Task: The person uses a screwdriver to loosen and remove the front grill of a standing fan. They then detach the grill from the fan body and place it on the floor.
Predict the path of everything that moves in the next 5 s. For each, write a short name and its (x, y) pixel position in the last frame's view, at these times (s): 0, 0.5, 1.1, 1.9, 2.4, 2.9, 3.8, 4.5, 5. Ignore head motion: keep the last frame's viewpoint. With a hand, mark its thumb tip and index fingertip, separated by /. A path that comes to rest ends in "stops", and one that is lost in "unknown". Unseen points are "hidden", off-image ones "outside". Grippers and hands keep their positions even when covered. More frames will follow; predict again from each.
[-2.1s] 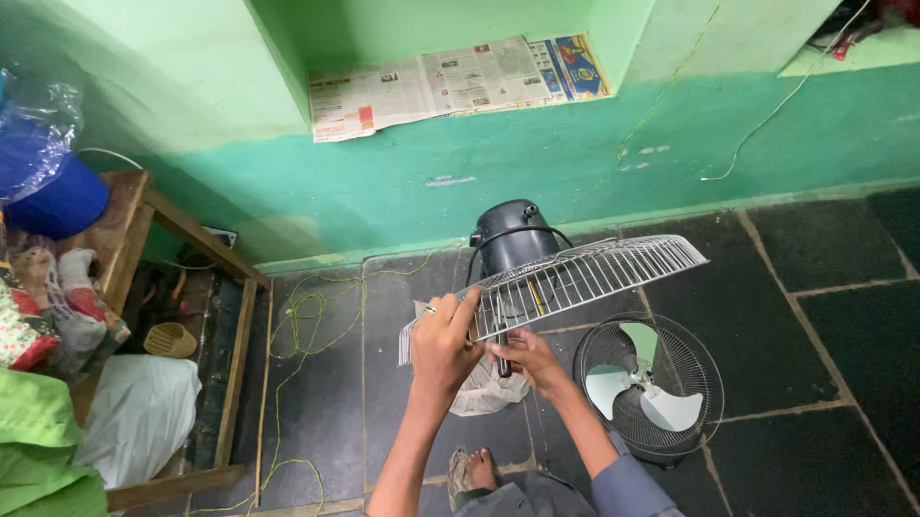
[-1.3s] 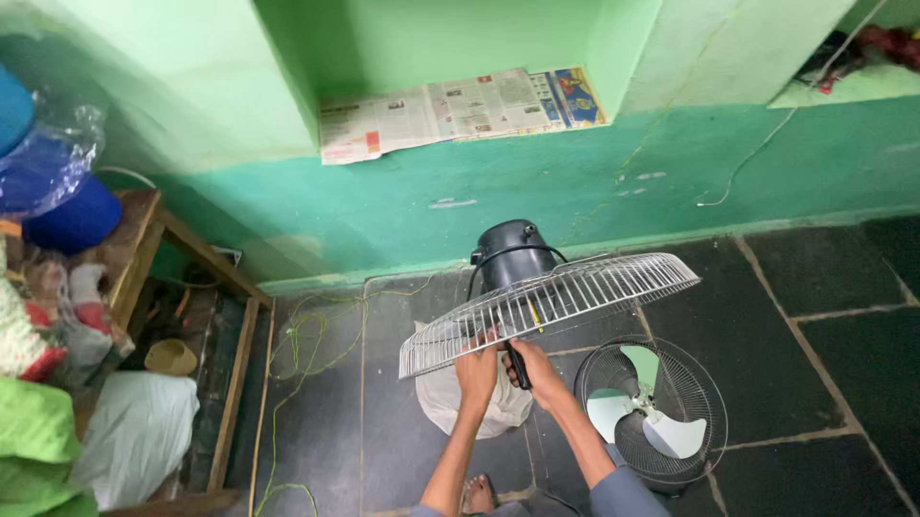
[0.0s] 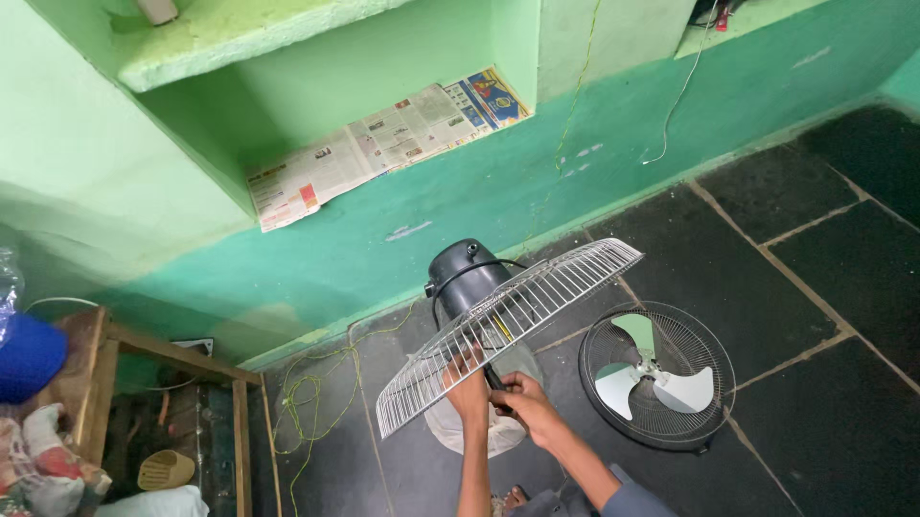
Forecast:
right hand: (491, 392)/(495, 383) (507, 388)/(500, 391) (502, 393)/(499, 392) (497, 401)/(500, 390) (500, 392)/(486, 398) (496, 395)/(504, 394) (497, 397)/(503, 392) (507, 380)/(492, 398) (487, 393)/(501, 386)

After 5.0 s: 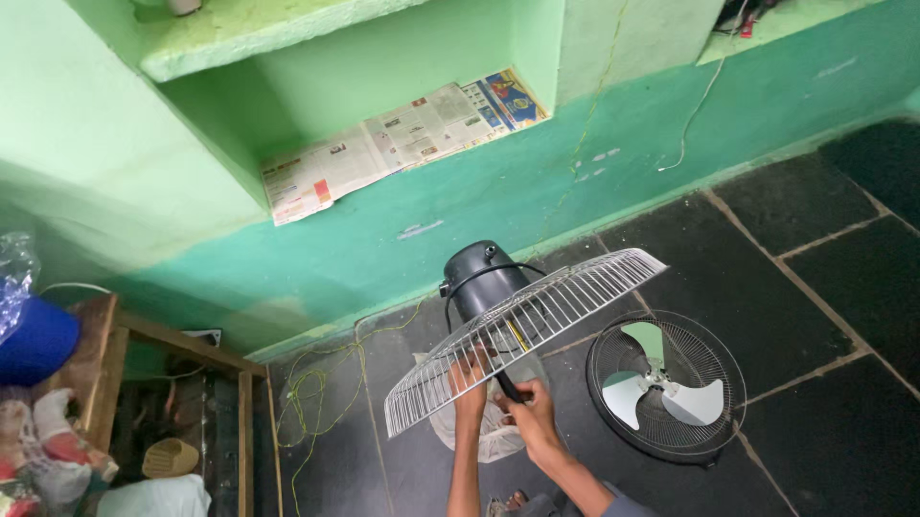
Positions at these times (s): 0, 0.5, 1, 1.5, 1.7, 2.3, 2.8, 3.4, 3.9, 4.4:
right hand: (498, 397)/(512, 391) (508, 394)/(494, 401) (489, 401)/(502, 394) (504, 397)/(491, 403) (498, 404)/(499, 397) (509, 401)/(502, 397) (496, 405)/(494, 396) (491, 406)/(506, 391) (498, 412)/(496, 406) (501, 405)/(492, 405)

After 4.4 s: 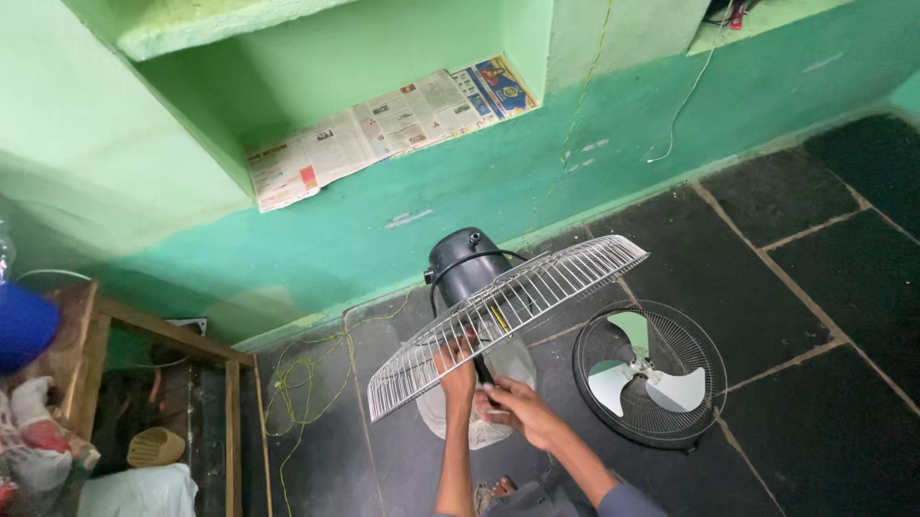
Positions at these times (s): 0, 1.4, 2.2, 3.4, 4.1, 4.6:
right hand: (486, 386)/(478, 387) (484, 388)/(503, 377) (510, 379)/(495, 383) (499, 385)/(487, 382) (497, 383)/(482, 379) (489, 396)/(492, 374)

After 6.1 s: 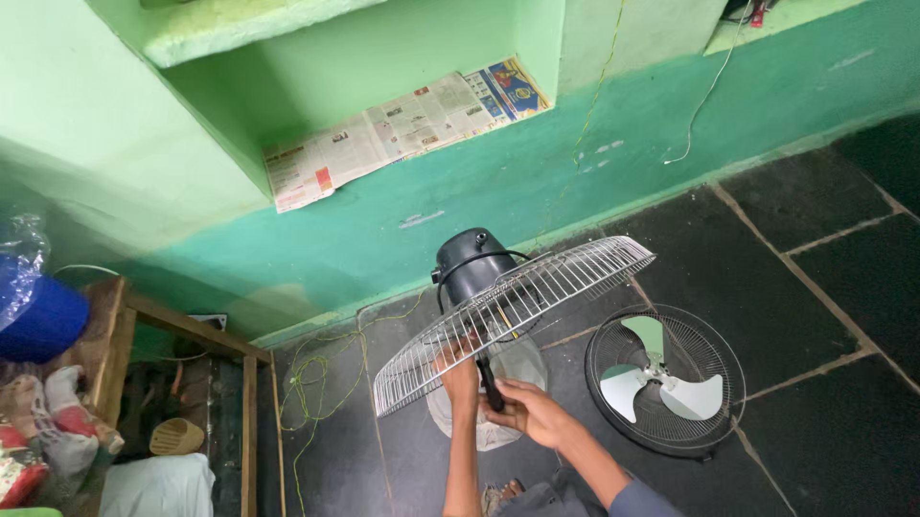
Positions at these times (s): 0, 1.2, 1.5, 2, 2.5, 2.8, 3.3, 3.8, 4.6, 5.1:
black-handled screwdriver: (487, 378) (492, 375) (492, 374) (491, 376) (491, 381) (491, 381) (493, 382) (499, 375) (536, 382) (547, 383)
right hand: (501, 384)/(491, 387) (502, 386)/(491, 387) (498, 391)/(497, 378) (509, 387)/(493, 373) (499, 394)/(489, 385) (501, 389)/(493, 393) (513, 383)/(499, 388) (507, 389)/(502, 384) (545, 395)/(534, 393) (555, 394)/(545, 395)

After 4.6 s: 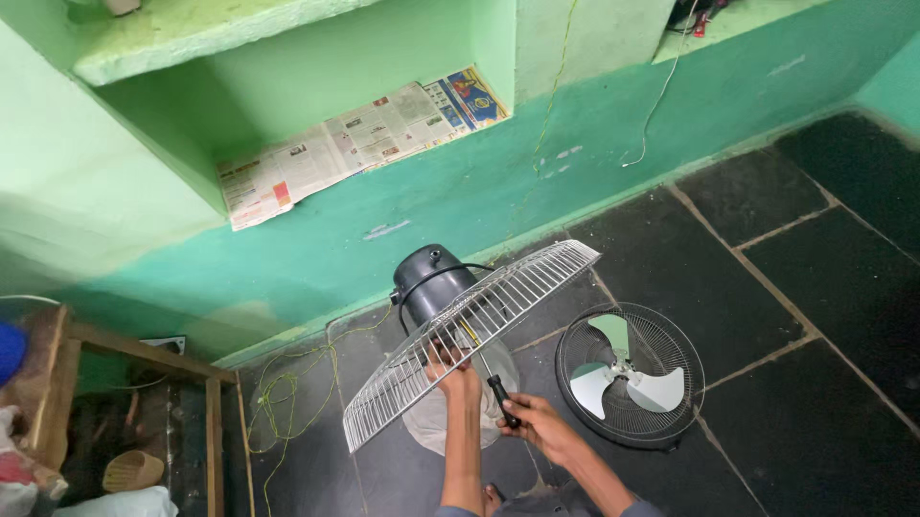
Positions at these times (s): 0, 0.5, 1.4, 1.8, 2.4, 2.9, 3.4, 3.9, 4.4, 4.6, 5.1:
black-handled screwdriver: (499, 391) (510, 391) (510, 393) (511, 395) (509, 400) (509, 388) (481, 367) (477, 362) (479, 366) (478, 364) (472, 360)
left hand: (430, 342)/(437, 342) (427, 339)/(437, 344) (425, 341)/(436, 344) (426, 342)/(433, 349) (435, 361)/(439, 361) (454, 362)/(460, 352) (462, 346)/(467, 339) (455, 339)/(452, 329) (455, 339)/(456, 334) (457, 339)/(457, 331) (452, 332)/(454, 334)
right hand: (508, 403)/(498, 401) (518, 401)/(509, 402) (519, 401)/(513, 408) (519, 404)/(512, 410) (518, 410)/(511, 413) (514, 402)/(510, 394) (485, 378)/(485, 370) (482, 373)/(480, 366) stops

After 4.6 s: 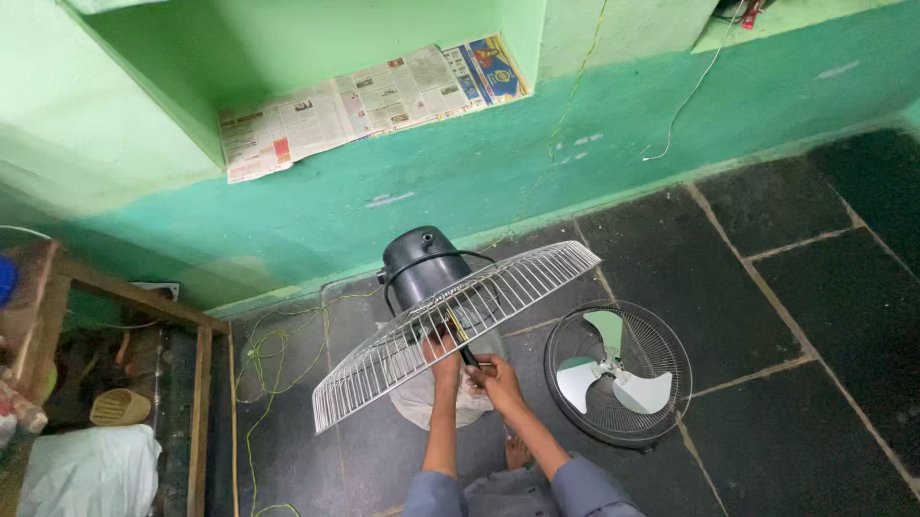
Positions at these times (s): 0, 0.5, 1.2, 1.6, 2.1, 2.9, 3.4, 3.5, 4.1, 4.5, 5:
left hand: (446, 328)/(448, 319) (442, 321)/(445, 322) (439, 320)/(440, 320) (446, 320)/(445, 318) (441, 329)/(453, 323) (423, 378)/(390, 355) (387, 384)/(396, 324) (389, 385)/(396, 322) stops
right hand: (467, 369)/(471, 359) (462, 367)/(466, 358) (470, 361)/(459, 366) (468, 356)/(463, 375) (468, 352)/(462, 363) (468, 351)/(460, 358) (463, 343)/(464, 362) (465, 344)/(464, 355) (465, 342)/(465, 355) (465, 332)/(459, 351) (461, 341)/(462, 345)

